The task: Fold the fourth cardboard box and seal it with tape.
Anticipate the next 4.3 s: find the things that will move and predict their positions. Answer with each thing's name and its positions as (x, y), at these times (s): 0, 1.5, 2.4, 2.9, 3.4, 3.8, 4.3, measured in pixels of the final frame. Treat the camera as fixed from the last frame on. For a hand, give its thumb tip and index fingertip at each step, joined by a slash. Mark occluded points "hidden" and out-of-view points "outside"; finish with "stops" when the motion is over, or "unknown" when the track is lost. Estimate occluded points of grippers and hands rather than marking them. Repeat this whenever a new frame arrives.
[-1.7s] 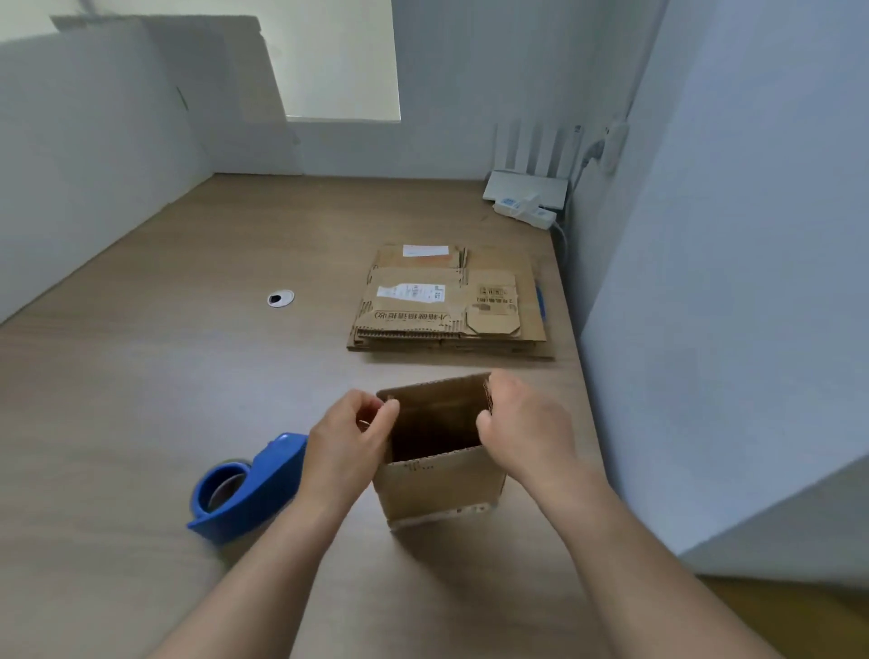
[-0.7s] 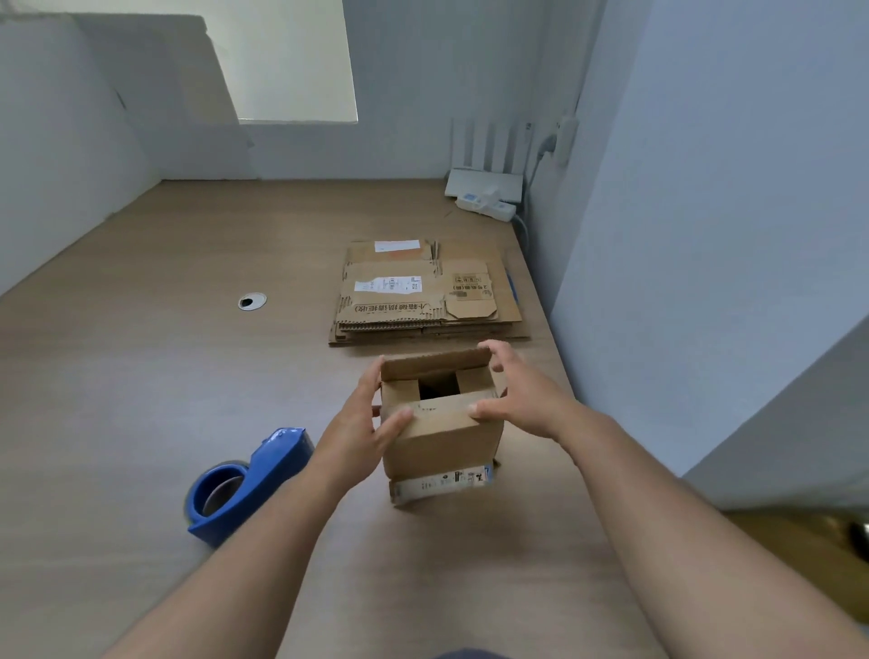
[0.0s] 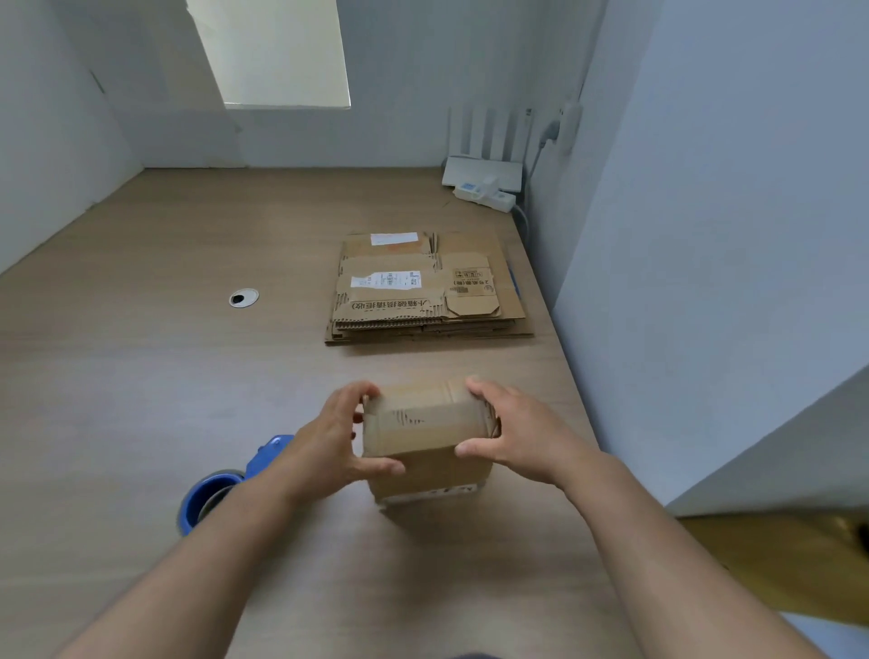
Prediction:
small brown cardboard box: (428, 443) (450, 474) (417, 466) (407, 469) (416, 470) (428, 474) (442, 472)
blue tape dispenser: (234, 486) (234, 486) (234, 486) (245, 482) (260, 455) (362, 440) (379, 433)
left hand: (407, 471)/(386, 398) (432, 490)/(414, 415) (391, 444)/(389, 412) (285, 480)/(242, 497) (278, 450)/(251, 474) (371, 465)/(348, 436) (383, 458)/(365, 420)
right hand: (454, 444)/(464, 370) (479, 467)/(474, 412) (443, 445)/(442, 446) (426, 452)/(437, 437) (442, 442)/(437, 408) (438, 440)/(435, 404) (431, 417)/(435, 422)

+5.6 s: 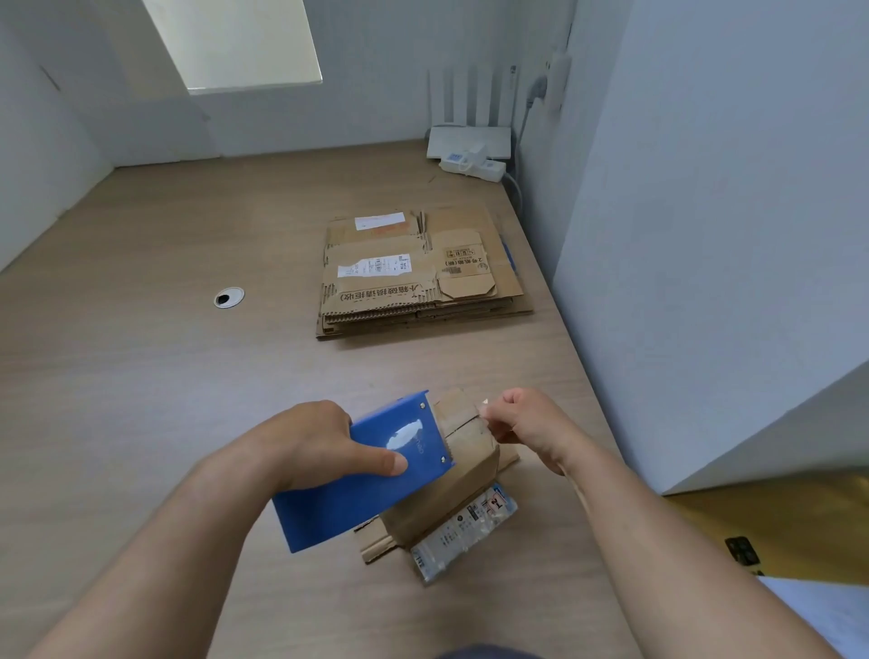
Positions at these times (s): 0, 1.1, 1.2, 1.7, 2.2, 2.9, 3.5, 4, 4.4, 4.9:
small brown cardboard box: (449, 478) (442, 492) (433, 487) (429, 490) (425, 491) (428, 487) (431, 481) (431, 483) (436, 471) (438, 429)
blue tape dispenser: (361, 472) (345, 499) (284, 541) (265, 591) (252, 474) (259, 496) stops
left hand: (405, 456)/(355, 460) (381, 475)/(332, 490) (337, 520)/(285, 534) (313, 545)/(266, 570) (265, 482)/(243, 464) (379, 457)/(377, 451) (360, 450)/(366, 452) (373, 441)/(388, 475) (391, 452)/(393, 441) (426, 413)/(407, 376)
right hand: (479, 412)/(494, 420) (467, 406)/(480, 436) (468, 407)/(480, 435) (463, 408)/(469, 430) (484, 420)/(486, 452) (475, 424)/(484, 456) (482, 420)/(489, 452) (477, 420)/(490, 443) (490, 415)/(492, 430) (435, 412)/(470, 414)

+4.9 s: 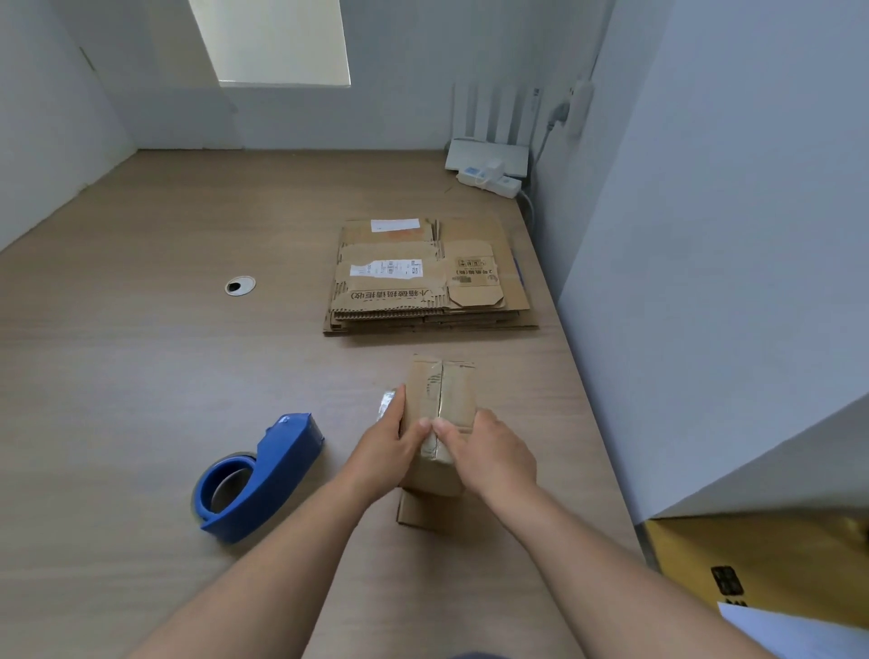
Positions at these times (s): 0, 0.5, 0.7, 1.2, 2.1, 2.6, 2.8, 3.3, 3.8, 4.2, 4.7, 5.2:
small brown cardboard box: (437, 432) (432, 418) (431, 419) (436, 421) (436, 421) (436, 421) (436, 421) (436, 421) (447, 419) (443, 416) (422, 416) (408, 416)
blue tape dispenser: (258, 480) (261, 463) (260, 462) (339, 435) (378, 462) (273, 421) (281, 406) (300, 416) (345, 450) (312, 471) (260, 464) (255, 491)
left hand: (429, 414)/(412, 377) (311, 462)/(262, 443) (309, 468)/(254, 478) (339, 466)/(337, 445) (372, 491)/(366, 463) (295, 426)/(275, 422) (313, 404)/(285, 407) (339, 415)/(299, 409) (386, 437)/(342, 438) (341, 451)/(315, 452) (281, 462)/(258, 454) (403, 432)/(396, 428)
right hand: (437, 415)/(471, 420) (466, 369)/(489, 378) (469, 376)/(487, 386) (447, 395)/(454, 387) (449, 398)/(450, 405) (512, 418)/(506, 430) (504, 429)/(498, 436) (479, 442)/(471, 447) (502, 411)/(491, 429) (457, 406)/(500, 404) (448, 403)/(479, 404) (426, 415)/(454, 412)

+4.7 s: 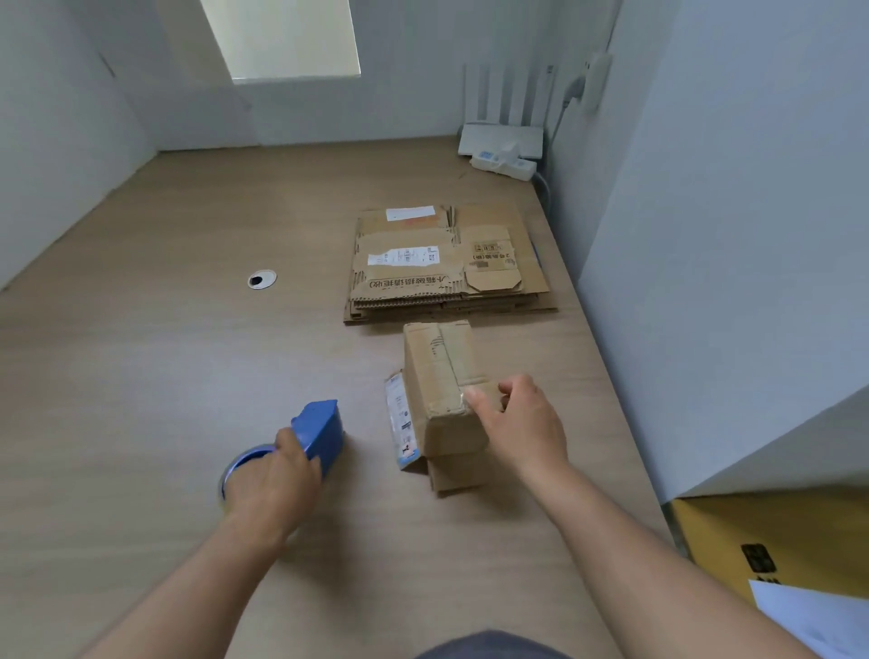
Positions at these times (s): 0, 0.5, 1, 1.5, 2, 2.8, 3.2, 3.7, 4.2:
small brown cardboard box: (444, 399) (431, 399) (441, 407) (438, 407) (436, 400) (474, 436) (442, 394) stops
blue tape dispenser: (291, 448) (287, 474) (287, 474) (287, 474) (287, 474) (287, 474) (287, 474) (287, 474) (289, 458)
left hand: (310, 446)/(288, 439) (427, 415)/(419, 412) (443, 418)/(422, 417) (408, 427)/(420, 411) (407, 419)/(414, 426) (447, 419)/(404, 347) (457, 402)/(415, 374) (432, 404)/(390, 371) (324, 441)/(277, 453)
right hand: (470, 385)/(500, 387) (448, 398)/(476, 395) (449, 432)/(483, 418) (480, 428)/(469, 403) (470, 418)/(488, 428) (528, 391)/(492, 338) (456, 392)/(455, 382) (449, 384)/(456, 379) (472, 358)/(486, 337)

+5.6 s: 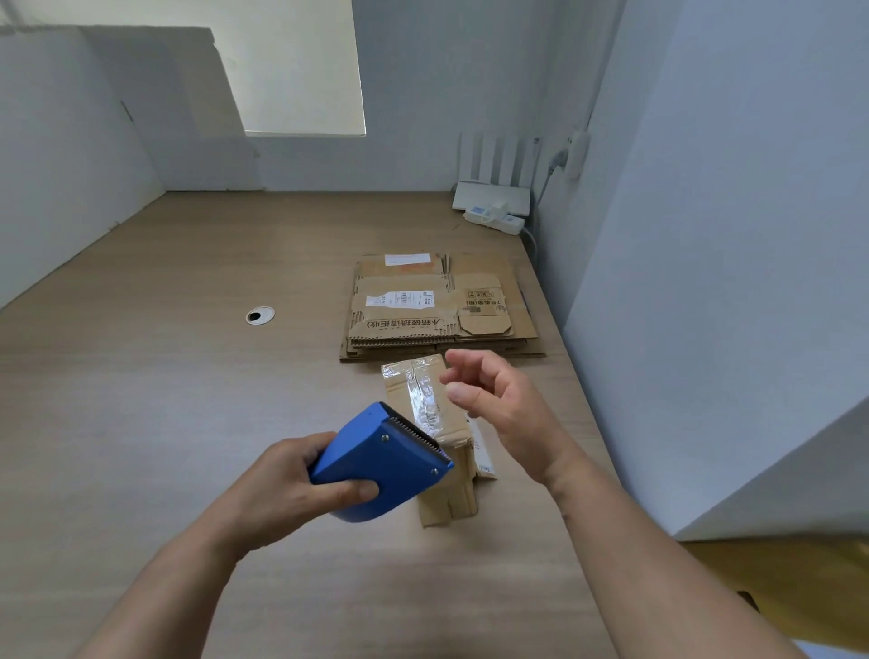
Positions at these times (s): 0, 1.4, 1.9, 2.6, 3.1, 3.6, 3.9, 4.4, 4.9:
blue tape dispenser: (379, 462) (309, 466) (346, 467) (355, 467) (331, 480) (358, 447) (300, 434) (268, 488) (262, 496)
left hand: (372, 487)/(376, 456) (329, 462)/(315, 472) (372, 454)/(353, 466) (382, 451)/(355, 464) (355, 462)/(328, 481) (373, 429)/(346, 432) (319, 427)/(300, 424) (285, 501)/(244, 484) (426, 429)/(415, 413)
right hand: (440, 389)/(438, 363) (483, 431)/(486, 456) (479, 437)/(478, 449) (458, 406)/(479, 421) (466, 413)/(473, 438) (461, 410)/(470, 439) (458, 413)/(469, 431) (450, 415)/(472, 433) (451, 412)/(471, 438)

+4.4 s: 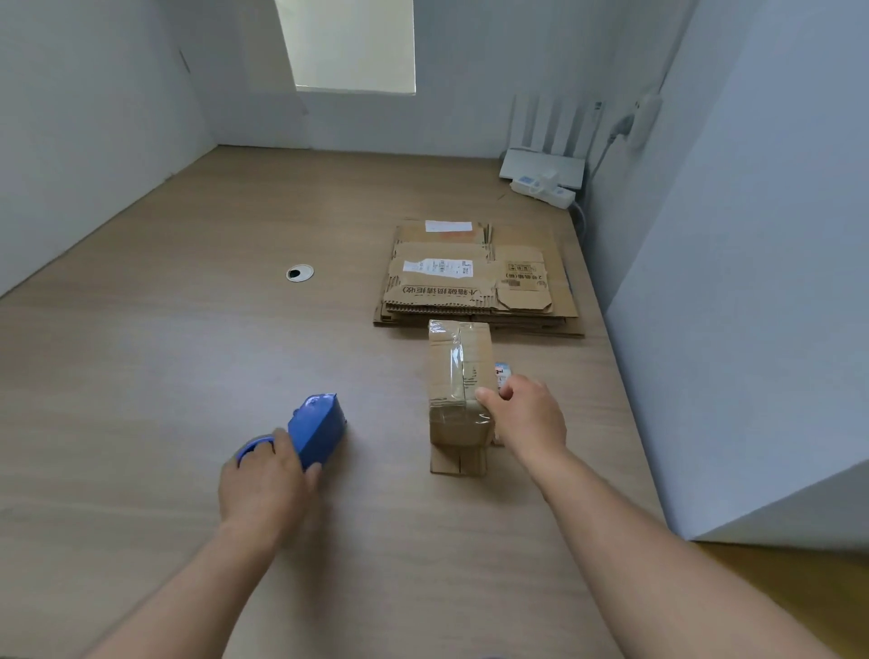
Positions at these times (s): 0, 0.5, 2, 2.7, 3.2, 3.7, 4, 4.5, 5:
small brown cardboard box: (460, 393) (461, 384) (469, 378) (471, 368) (480, 384) (476, 375) (484, 419) (486, 382) (472, 378)
left hand: (314, 452)/(277, 431) (455, 398)/(444, 381) (430, 396)/(430, 379) (444, 389)/(450, 394) (444, 407)/(444, 418) (452, 351)/(447, 346) (452, 337)/(450, 385) (457, 412)/(445, 383) (494, 386)/(433, 383)
right hand: (480, 387)/(501, 406) (482, 384)/(499, 412) (485, 396)/(505, 404) (500, 390)/(513, 400) (509, 412)/(523, 419) (499, 343)/(505, 374) (494, 354)/(499, 403) (542, 421)/(513, 422) (514, 381)/(524, 403)

